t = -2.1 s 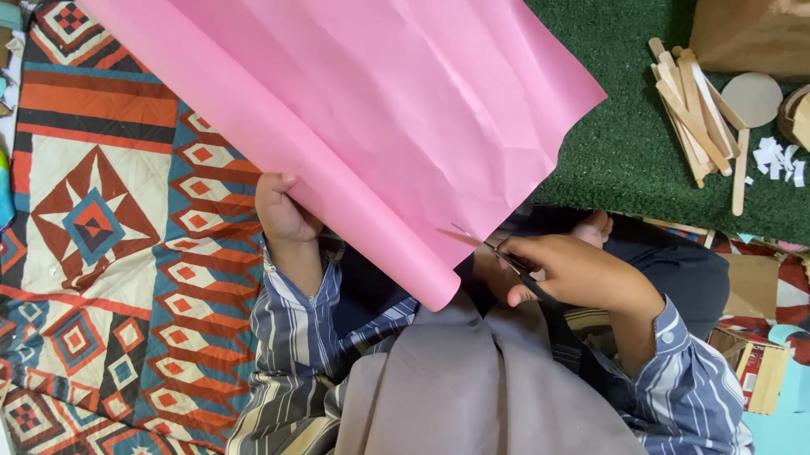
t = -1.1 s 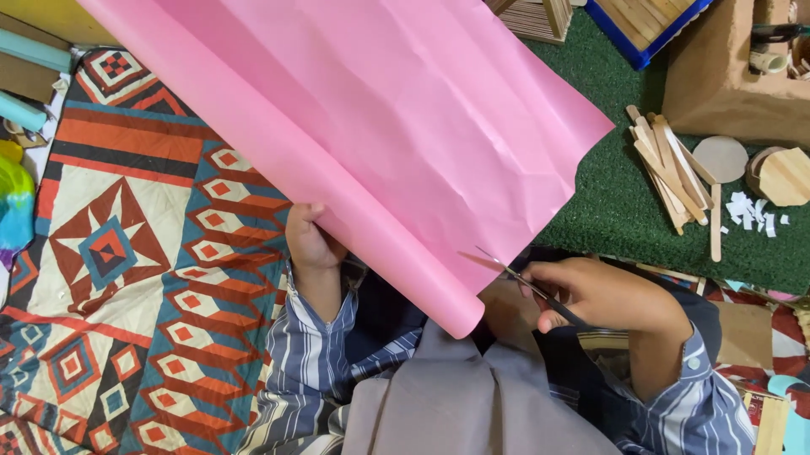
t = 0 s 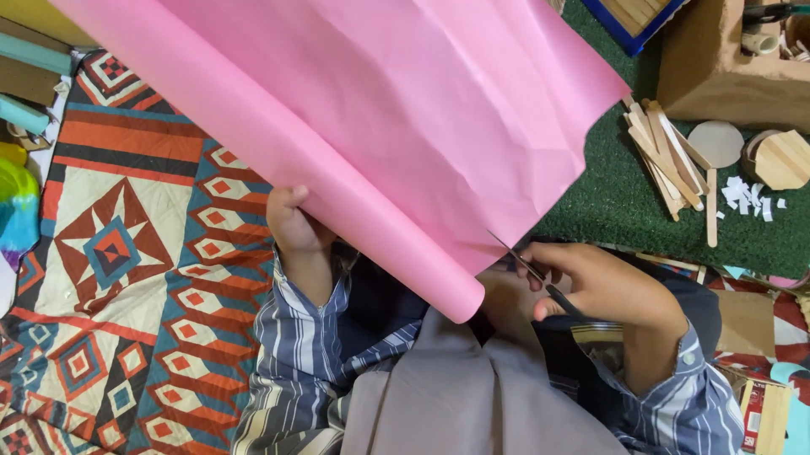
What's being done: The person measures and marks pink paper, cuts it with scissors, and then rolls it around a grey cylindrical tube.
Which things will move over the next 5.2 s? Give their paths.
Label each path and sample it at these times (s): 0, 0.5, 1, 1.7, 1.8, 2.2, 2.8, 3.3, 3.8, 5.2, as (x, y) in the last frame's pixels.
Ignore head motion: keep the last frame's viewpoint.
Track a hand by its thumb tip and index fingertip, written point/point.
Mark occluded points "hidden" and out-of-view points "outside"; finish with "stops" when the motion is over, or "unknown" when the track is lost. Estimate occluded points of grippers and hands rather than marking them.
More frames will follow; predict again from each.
large roll of pink paper: (373, 126) (346, 85) (337, 58) (346, 69) (346, 70) (352, 76) (362, 80) (372, 85) (378, 85) (370, 88)
black-handled scissors: (538, 276) (539, 211) (525, 176) (524, 182) (524, 182) (527, 189) (525, 195) (524, 197) (517, 198) (570, 250)
left hand: (298, 192)/(310, 166) (273, 131)/(278, 93) (266, 109)/(268, 70) (266, 112)/(281, 79) (268, 112)/(282, 79) (273, 116)/(288, 85) (291, 131)/(293, 92) (301, 147)/(306, 107) (308, 156)/(312, 112) (295, 158)/(303, 122)
right hand: (530, 321)/(526, 282) (529, 257)/(535, 227) (517, 223)/(526, 195) (520, 223)/(520, 194) (519, 226)/(521, 195) (521, 235)/(533, 204) (517, 235)/(517, 203) (519, 242)/(525, 210) (521, 244)/(536, 218) (578, 307)/(565, 252)

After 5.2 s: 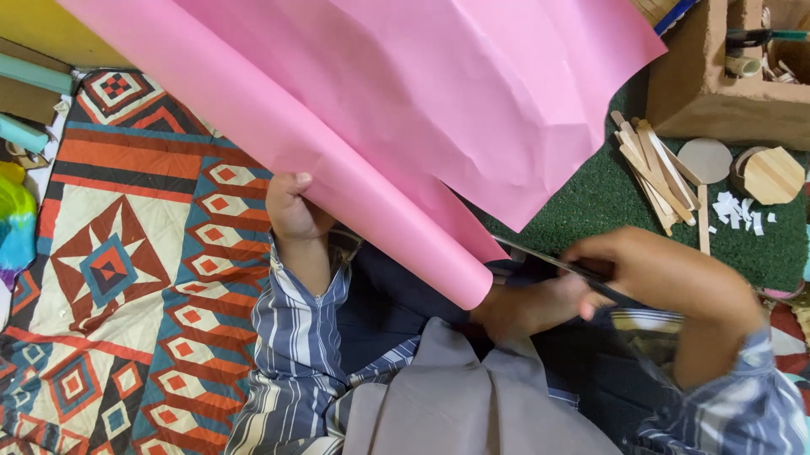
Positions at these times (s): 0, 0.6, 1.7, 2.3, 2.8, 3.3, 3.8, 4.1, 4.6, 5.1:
large roll of pink paper: (373, 111) (389, 119) (402, 120) (404, 123) (405, 123) (408, 122) (412, 126) (421, 126) (414, 150) (484, 141)
black-handled scissors: (570, 268) (552, 252) (516, 239) (510, 235) (506, 232) (505, 230) (503, 233) (506, 242) (792, 169) (722, 138)
left hand: (300, 178)/(309, 144) (329, 196)/(336, 155) (353, 205)/(363, 164) (355, 209)/(364, 169) (366, 220)/(369, 182) (372, 227)/(372, 188) (375, 230)/(374, 190) (368, 229)/(366, 189) (295, 240)/(310, 209) (324, 212)/(349, 160)
right hand: (579, 324)/(565, 269) (551, 298)/(556, 273) (511, 291)/(517, 252) (504, 289)/(509, 253) (502, 285)/(506, 256) (500, 281)/(507, 255) (496, 284)/(507, 260) (508, 298)/(506, 270) (715, 202)/(751, 134) (639, 166)/(672, 139)

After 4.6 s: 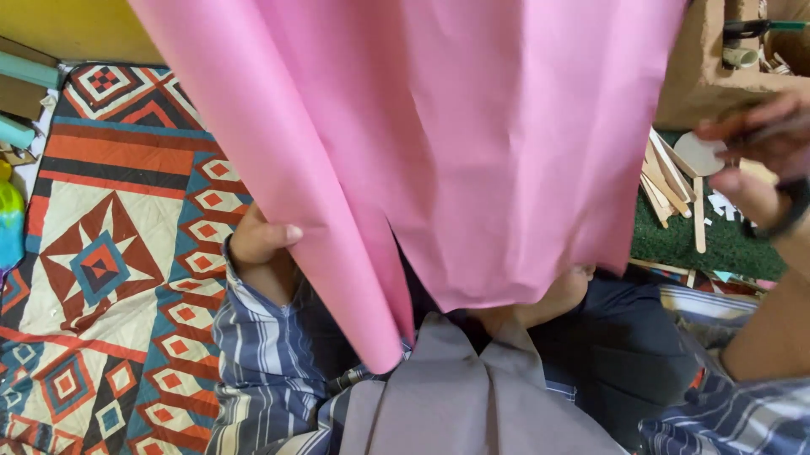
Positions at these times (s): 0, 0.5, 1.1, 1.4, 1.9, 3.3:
large roll of pink paper: (411, 145) (480, 135) (526, 155) (567, 161) (585, 173) (566, 148)
black-handled scissors: (778, 158) (711, 128) (684, 279) (753, 332) (730, 324) (501, 353)
left hand: (294, 235)/(308, 204) (323, 207)/(346, 155) (369, 153)/(401, 110) (399, 152)/(438, 117) (437, 131)/(493, 92) (473, 90)/(528, 38)
right hand: (706, 192)/(739, 124) (632, 156)/(664, 130) (628, 283)/(652, 294) (704, 302)/(760, 293) (678, 285)/(737, 284) (487, 396)/(502, 368)

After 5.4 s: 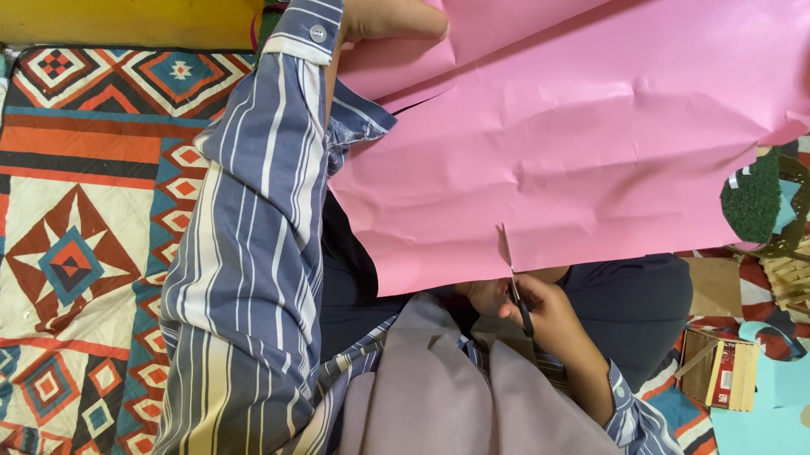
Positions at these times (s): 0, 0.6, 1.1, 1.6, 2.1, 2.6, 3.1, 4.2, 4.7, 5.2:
large roll of pink paper: (563, 120) (561, 123) (563, 125) (565, 126) (564, 127) (566, 129) (571, 115) (582, 126) (585, 123) (594, 126)
black-handled scissors: (515, 284) (516, 277) (514, 274) (515, 271) (512, 281) (572, 311) (526, 269) (520, 264) (514, 256) (523, 250)
left hand: (406, 12)/(406, 7) (392, 47)/(395, 37) unknown
right hand: (491, 311)/(502, 301) (500, 302)/(513, 298) (495, 298)/(510, 300) (500, 299)/(506, 286) (498, 311)/(507, 303) (563, 360)/(555, 332) (512, 294)/(522, 291) (505, 302)/(513, 277) (494, 288)/(503, 265) (503, 286)/(514, 268)

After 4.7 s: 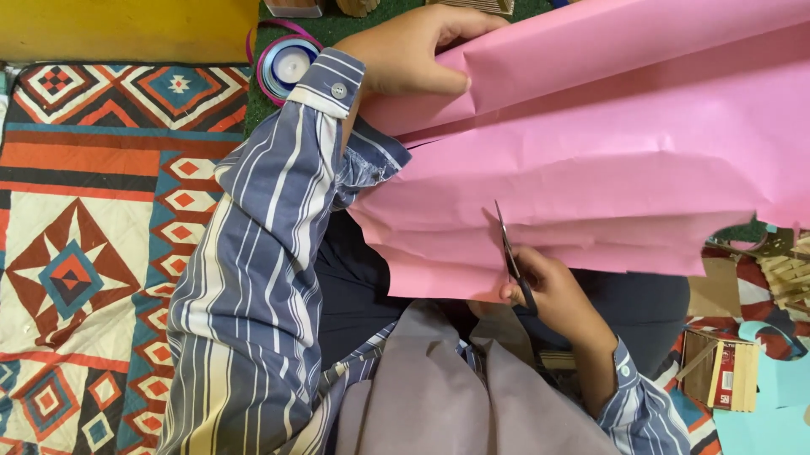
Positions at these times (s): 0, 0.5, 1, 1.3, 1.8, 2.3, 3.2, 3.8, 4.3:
large roll of pink paper: (582, 133) (591, 136) (600, 138) (607, 145) (611, 146) (622, 147) (652, 148) (89, 136) (115, 185)
black-handled scissors: (514, 263) (523, 257) (532, 256) (534, 257) (533, 249) (536, 247) (530, 272) (622, 306) (611, 220)
small pink paper sheet: hidden hidden hidden hidden hidden (467, 256) (482, 283) (526, 282) (582, 134)
left hand: (455, 82)/(516, 41) (460, 78)/(521, 32) (471, 87)/(534, 44) (474, 97)/(539, 57) (481, 103)/(544, 62) (488, 110)/(556, 70) (487, 116)/(554, 66) (43, 206)/(12, 164) (157, 219)/(165, 212)
right hand: (495, 295)/(503, 272) (503, 293)/(514, 275) (510, 291)/(522, 273) (514, 292)/(523, 265) (515, 285)/(517, 259) (518, 284)/(526, 268) (519, 314)/(524, 286) (594, 335)/(596, 310) (598, 186)/(607, 193)

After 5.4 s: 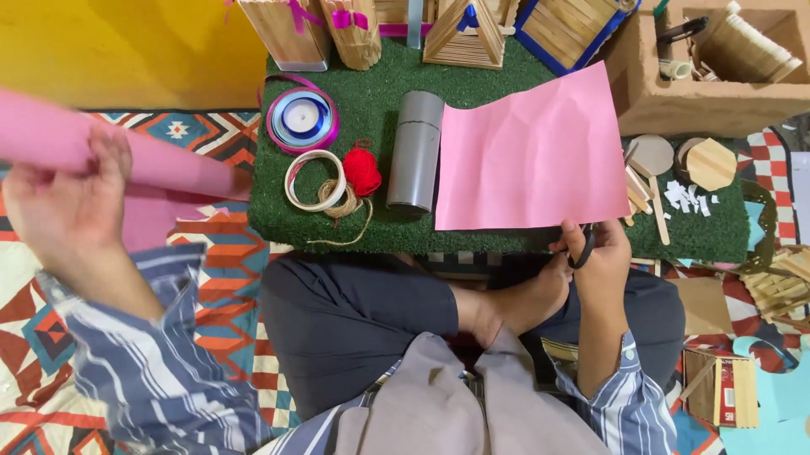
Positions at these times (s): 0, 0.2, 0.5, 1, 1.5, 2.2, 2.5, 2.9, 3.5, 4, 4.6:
large roll of pink paper: (120, 171) (139, 116) (156, 71) (142, 38) (159, 62) (195, 40) (199, 43) (186, 53) (176, 22) stops
black-handled scissors: (583, 244) (584, 246) (584, 248) (584, 252) (584, 256) (590, 248) (589, 251) (590, 253) (584, 261) (606, 271) (731, 319)
small pink paper sheet: (532, 158) (531, 160) (531, 156) (538, 163) (537, 167) (538, 162) (537, 164) (538, 163) (537, 171) (537, 179) (522, 189)
left hand: (41, 153)/(84, 126) (64, 77)/(107, 65) (66, 9)/(98, 9) (174, 43)/(151, 52) (207, 61)/(176, 64) (237, 69)/(175, 21) (249, 83)/(177, 31) (235, 75)/(147, 25) (356, 219)/(336, 185) (479, 242)/(519, 211) (541, 259)/(535, 183)
right hand: (567, 223)/(575, 214) (568, 224)/(575, 214) (570, 224)/(575, 217) (574, 226)/(576, 223) (571, 229)/(574, 224) (576, 225)/(579, 224) (574, 224)/(578, 223) (575, 224)/(580, 223) (569, 234)/(573, 246) (575, 271)/(594, 252) (692, 323)/(742, 336)

